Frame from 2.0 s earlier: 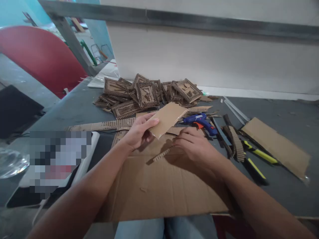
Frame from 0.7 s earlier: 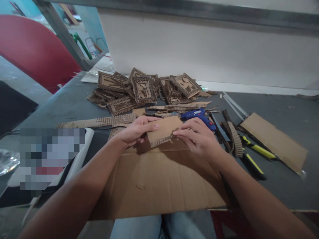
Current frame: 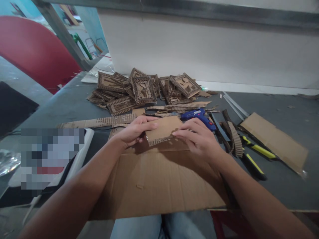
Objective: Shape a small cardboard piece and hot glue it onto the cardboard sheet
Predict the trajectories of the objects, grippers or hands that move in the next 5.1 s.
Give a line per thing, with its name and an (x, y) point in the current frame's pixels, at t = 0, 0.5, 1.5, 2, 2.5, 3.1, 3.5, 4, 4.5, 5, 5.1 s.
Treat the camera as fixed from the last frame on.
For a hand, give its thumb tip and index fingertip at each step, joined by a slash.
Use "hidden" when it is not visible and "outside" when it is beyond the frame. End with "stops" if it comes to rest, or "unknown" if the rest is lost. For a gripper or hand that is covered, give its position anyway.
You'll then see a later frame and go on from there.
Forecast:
small rectangular cardboard piece: (163, 128) (162, 125) (161, 125) (168, 123) (174, 123) (174, 127) stops
short corrugated cardboard strip: (160, 140) (159, 140) (161, 136) (169, 130) (173, 124) (171, 125) stops
left hand: (161, 126)/(165, 123) (164, 126)/(166, 126) (160, 125)/(164, 125) (151, 106)/(159, 114) (172, 135)/(177, 117) (165, 127)/(175, 119) (165, 127)/(175, 118) (164, 127)/(176, 119) (163, 127)/(174, 124) stops
right hand: (181, 135)/(172, 136) (165, 146)/(160, 136) (167, 142)/(167, 122) (188, 126)/(184, 125) (187, 125)/(181, 127) (183, 129)/(173, 125) (181, 130)/(173, 124) (182, 130)/(172, 124) (182, 130)/(172, 124) (179, 132)/(172, 123) (180, 132)/(172, 123)

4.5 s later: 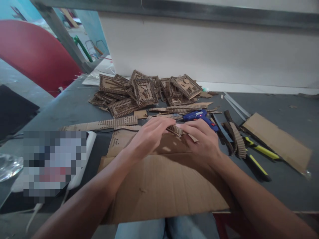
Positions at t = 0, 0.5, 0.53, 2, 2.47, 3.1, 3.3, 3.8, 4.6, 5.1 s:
small rectangular cardboard piece: (177, 130) (177, 129) (177, 129) (180, 124) (179, 118) (184, 120) (184, 120) (183, 120) (178, 118) (172, 116)
short corrugated cardboard strip: (174, 130) (174, 130) (174, 130) (172, 126) (170, 119) (175, 121) (176, 121) (174, 121) (167, 118) (159, 115)
left hand: (166, 129)/(177, 125) (164, 129)/(178, 124) (164, 129)/(177, 124) (167, 130)/(184, 122) (171, 122)/(173, 123) (173, 129)/(173, 131) (173, 130)/(174, 131) (173, 132)/(172, 133) (174, 130)/(166, 136) (167, 122)/(166, 125)
right hand: (185, 132)/(176, 126) (182, 134)/(175, 125) (183, 134)/(175, 125) (182, 126)/(182, 117) (180, 128)/(189, 118) (174, 136)/(176, 141) (175, 136)/(178, 142) (174, 137)/(178, 144) (175, 133)/(178, 134) (195, 121)/(204, 115)

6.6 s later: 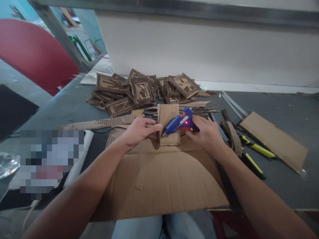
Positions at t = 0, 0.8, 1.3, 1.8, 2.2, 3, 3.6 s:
small rectangular cardboard piece: (169, 122) (170, 129) (171, 129) (171, 130) stops
blue hot glue gun: (181, 121) (184, 118) (185, 116) (188, 114) (188, 112) (192, 109) (192, 108)
left hand: (166, 127)/(164, 131) (166, 130)/(164, 134) (167, 129)/(164, 133) (166, 131)/(165, 134) (166, 132)/(165, 135) stops
right hand: (187, 128)/(185, 123) (185, 125)/(190, 124) (187, 123)/(190, 122) (188, 122)/(193, 122) (190, 121)/(194, 122) stops

